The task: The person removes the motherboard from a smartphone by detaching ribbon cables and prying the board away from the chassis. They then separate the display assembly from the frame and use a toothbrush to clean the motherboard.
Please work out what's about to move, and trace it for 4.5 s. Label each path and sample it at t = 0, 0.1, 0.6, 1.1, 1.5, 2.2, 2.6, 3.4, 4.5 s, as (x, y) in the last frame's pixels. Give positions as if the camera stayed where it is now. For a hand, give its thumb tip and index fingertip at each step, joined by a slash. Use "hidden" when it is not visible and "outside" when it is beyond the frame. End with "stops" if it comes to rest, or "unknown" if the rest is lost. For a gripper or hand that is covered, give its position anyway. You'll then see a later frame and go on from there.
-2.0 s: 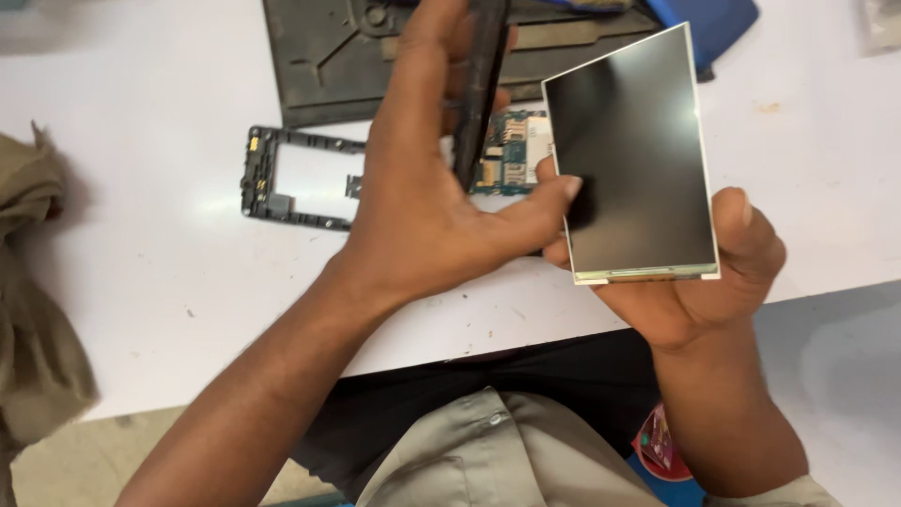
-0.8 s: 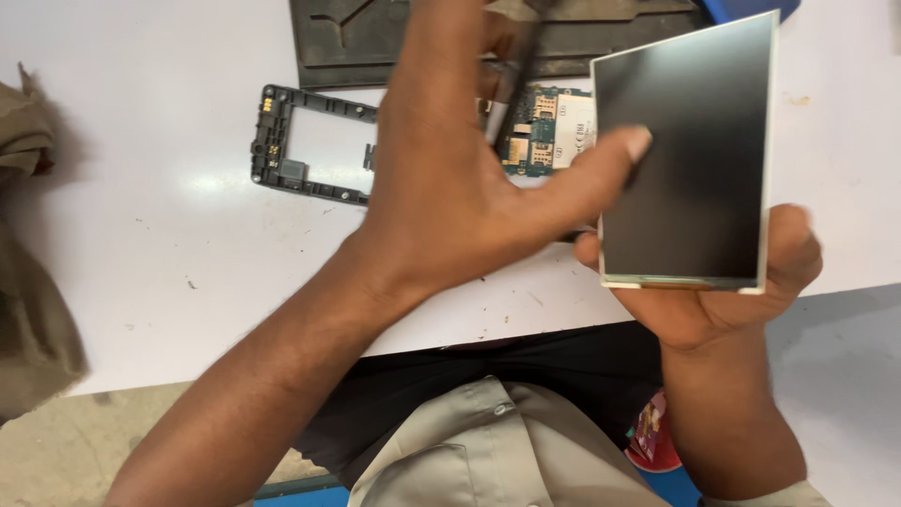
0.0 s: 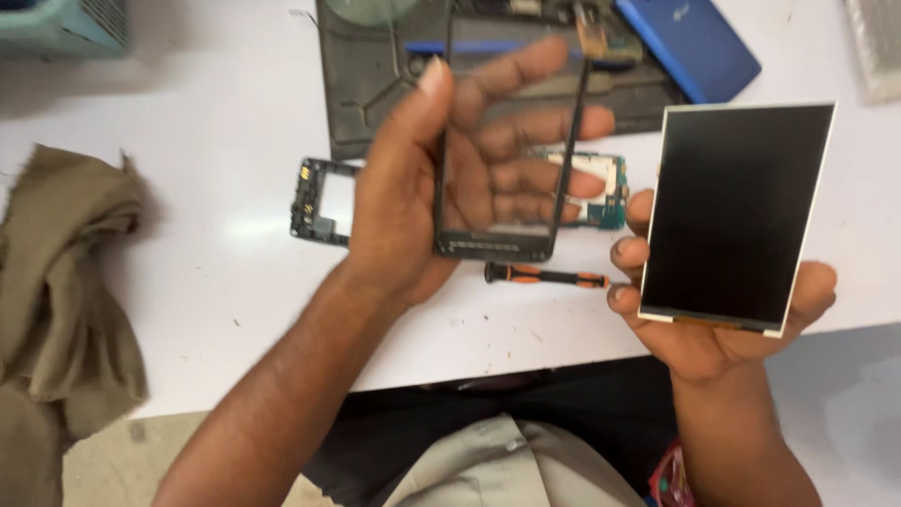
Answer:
LCD display panel: (732, 218) (736, 215) (752, 214) (761, 201) (743, 202) (737, 204) (739, 203) (720, 201) (717, 191)
touchscreen glass with black bezel: (510, 127) (521, 137) (533, 155) (548, 168) (549, 170) (540, 176) (522, 160) (420, 121) (435, 114)
left hand: (430, 75)/(559, 54) (446, 80)/(565, 65) (505, 126)/(577, 86) (529, 150)/(574, 102) (504, 114)/(575, 101) (532, 131)/(542, 130) (504, 151)/(526, 117) (317, 64)/(527, 130) (371, 86)/(511, 119)
right hand: (835, 274)/(694, 192) (832, 272)/(698, 188) (834, 282)/(710, 182) (838, 273)/(720, 180) (819, 267)/(702, 184) (806, 268)/(705, 176) (802, 267)/(705, 178) (788, 259)/(696, 183) (783, 233)/(688, 183)

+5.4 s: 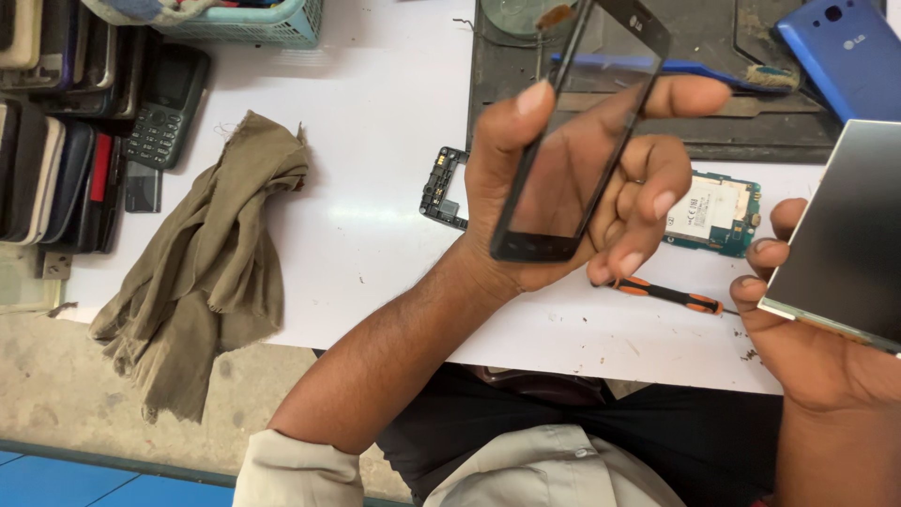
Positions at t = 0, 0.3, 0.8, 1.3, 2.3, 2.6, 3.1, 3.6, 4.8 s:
LCD display panel: (852, 232) (875, 238) (895, 241) (898, 241) outside outside (725, 6) (640, 88) (632, 94)
touchscreen glass with black bezel: (580, 127) (627, 134) (652, 156) (648, 154) (543, 56) (526, 58) (541, 44) (567, 23) (580, 25)
left hand: (531, 91)/(699, 98) (625, 111)/(655, 113) (603, 109)/(673, 113) (595, 110)/(659, 113) (502, 12)/(532, 13) (481, 12)/(513, 11) (487, 27)/(515, 6) (550, 48)/(569, 51) (539, 39)/(597, 75)
right hand: (887, 274)/(828, 237) outside/(845, 223) outside/(858, 218) outside/(848, 208) outside outside (693, 86)/outside (618, 160)/(718, 10) (620, 167)/(708, 24)

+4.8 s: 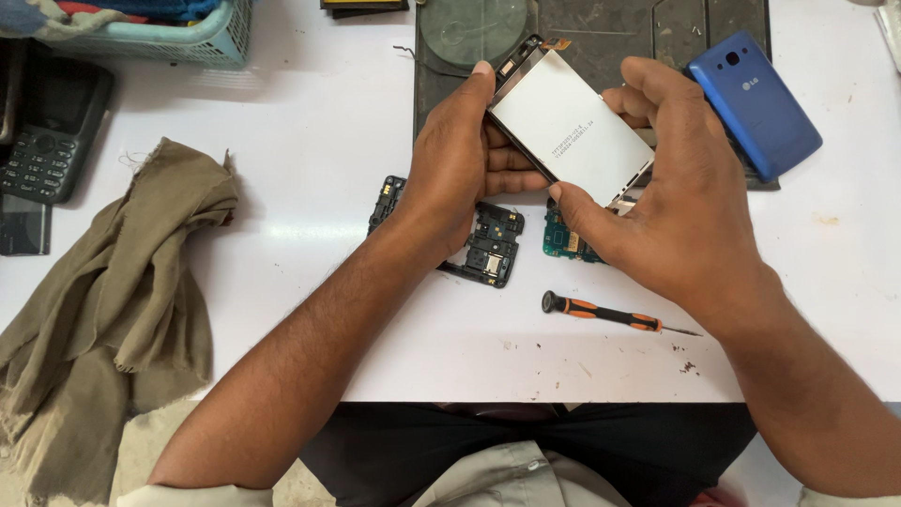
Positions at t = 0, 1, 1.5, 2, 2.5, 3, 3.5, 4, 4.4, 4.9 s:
LCD display panel: (570, 130) (572, 130) (573, 133) (570, 129) (564, 126) (559, 137) (563, 143) (531, 118) (529, 99) (606, 44)
touchscreen glass with black bezel: (518, 62) (520, 61) (523, 65) (521, 63) (560, 130) (558, 137) (562, 143) (534, 121) (530, 103) (644, 110)
left hand: (481, 74)/(534, 109) (483, 71)/(533, 112) (487, 77)/(537, 111) (485, 77)/(536, 109) (477, 66)/(531, 103) (506, 92)/(523, 80) (516, 103)/(523, 80) (478, 91)/(488, 77) (480, 94)/(471, 55) (486, 73)/(472, 40)
right hand: (562, 197)/(634, 70) (560, 196)/(639, 73) (558, 190)/(638, 75) (556, 186)/(635, 82) (656, 106)/(643, 79) (617, 137)/(599, 153) (605, 151)/(611, 166) (616, 160)/(598, 109) (545, 201)/(602, 101) (603, 122)/(680, 66)

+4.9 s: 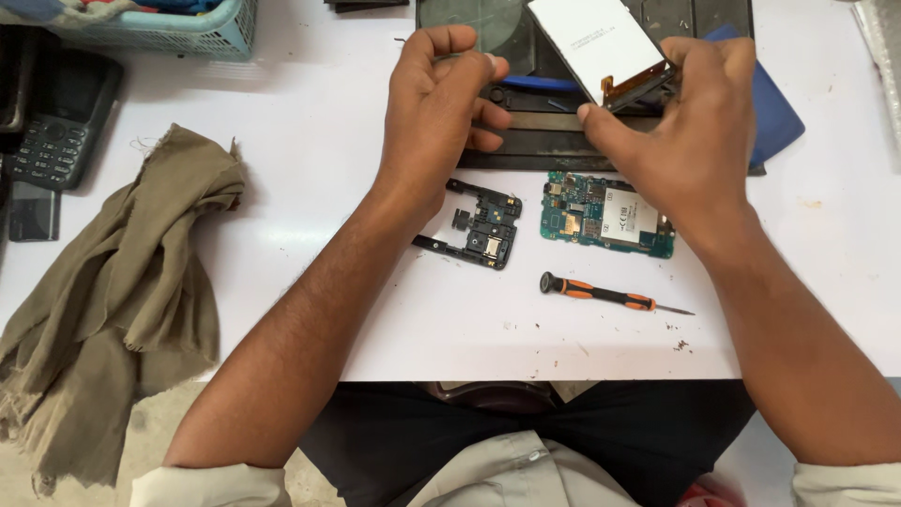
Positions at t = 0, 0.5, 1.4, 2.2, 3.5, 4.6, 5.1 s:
LCD display panel: (597, 35) (585, 37) (496, 27) (513, 54) stops
touchscreen glass with black bezel: (633, 96) (611, 105) (518, 74) (528, 93) stops
green phone motherboard: (607, 214) (607, 214) (607, 214) (607, 214) (630, 234) (621, 243) (615, 235)
orange and black screwdriver: (610, 296) (610, 296) (610, 296) (610, 296) (610, 296) (604, 299) (760, 231)
black plastic phone midframe: (453, 220) (453, 220) (453, 220) (453, 220) (438, 216) (396, 212) (396, 212)
left hand: (483, 64)/(469, 34) (484, 65)/(468, 33) (463, 77)/(474, 58) (524, 167)/(534, 132) (430, 253)/(451, 162) (530, 267)/(557, 175) (531, 267)/(559, 169)
right hand: (595, 113)/(668, 58) (568, 116)/(652, 83) (477, 85)/(559, 37) (670, 234)/(690, 174) (626, 258)/(635, 186) (615, 316)/(618, 295) (751, 267)/(754, 262)

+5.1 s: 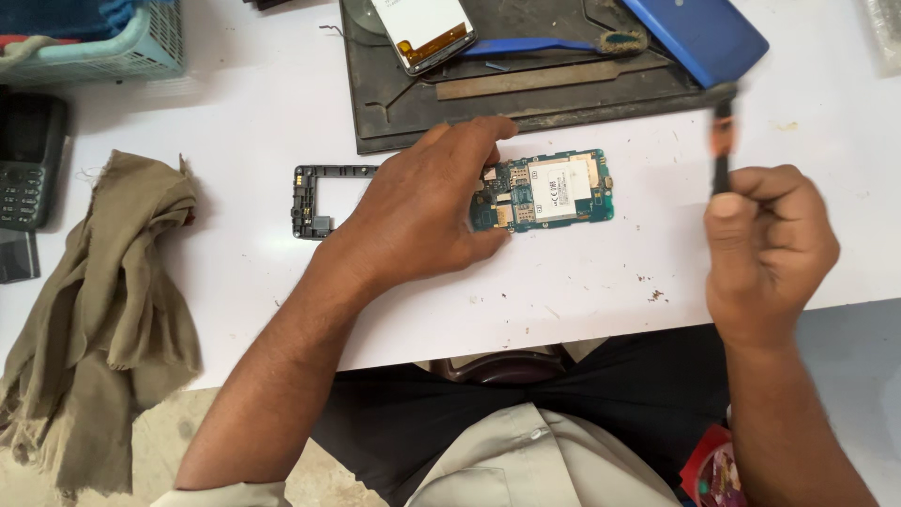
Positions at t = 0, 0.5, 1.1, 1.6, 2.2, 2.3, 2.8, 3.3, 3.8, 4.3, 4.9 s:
green phone motherboard: (542, 190) (540, 188) (557, 160) (563, 162) (561, 168) (563, 165) (575, 157) (567, 164) (534, 165) (523, 151) (527, 156)
orange and black screwdriver: (722, 162) (799, 192) (705, 103) (702, 117) (673, 162) (677, 162) (682, 176) (677, 168) (689, 118) (650, 135) (641, 132)
left hand: (498, 234)/(506, 129) (499, 224)/(513, 118) (506, 212)/(494, 98) (502, 222)/(480, 100) (496, 223)/(483, 98) (496, 224)/(490, 101) (505, 209)/(488, 79) (511, 212)/(499, 73) (507, 216)/(507, 91) (496, 201)/(484, 71) (501, 204)/(496, 81)
right hand: (720, 201)/(728, 195) (760, 185)/(757, 192) (707, 102)/(673, 127) (672, 158)/(648, 112) (607, 224)/(631, 124) (607, 221)/(637, 123) (607, 219)/(664, 110) (607, 222)/(647, 120) (641, 165)/(679, 82) (672, 152)/(656, 125) (612, 46)/(617, 29)

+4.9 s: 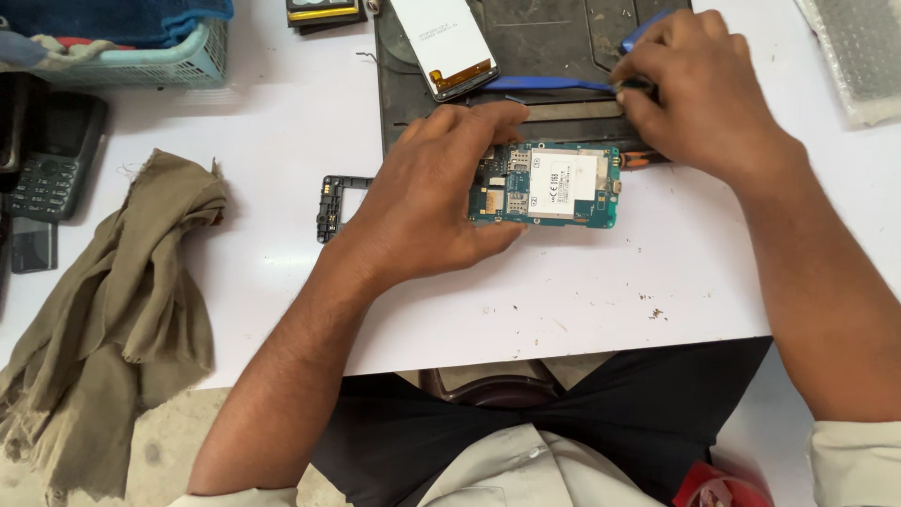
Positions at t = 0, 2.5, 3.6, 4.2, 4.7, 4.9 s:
green phone motherboard: (543, 183) (555, 258) stops
blue toothbrush: (553, 83) (733, 222) (682, 317) (641, 336) (628, 345) (626, 324)
left hand: (515, 227)/(520, 115) (531, 297)/(558, 195) (555, 307)/(551, 228) (557, 306)/(548, 225) stops
right hand: (617, 93)/(622, 79) (731, 147)/(720, 145) (662, 301)/(674, 292) (619, 313)/(630, 300) (611, 326)/(621, 314) (610, 308)/(619, 293)

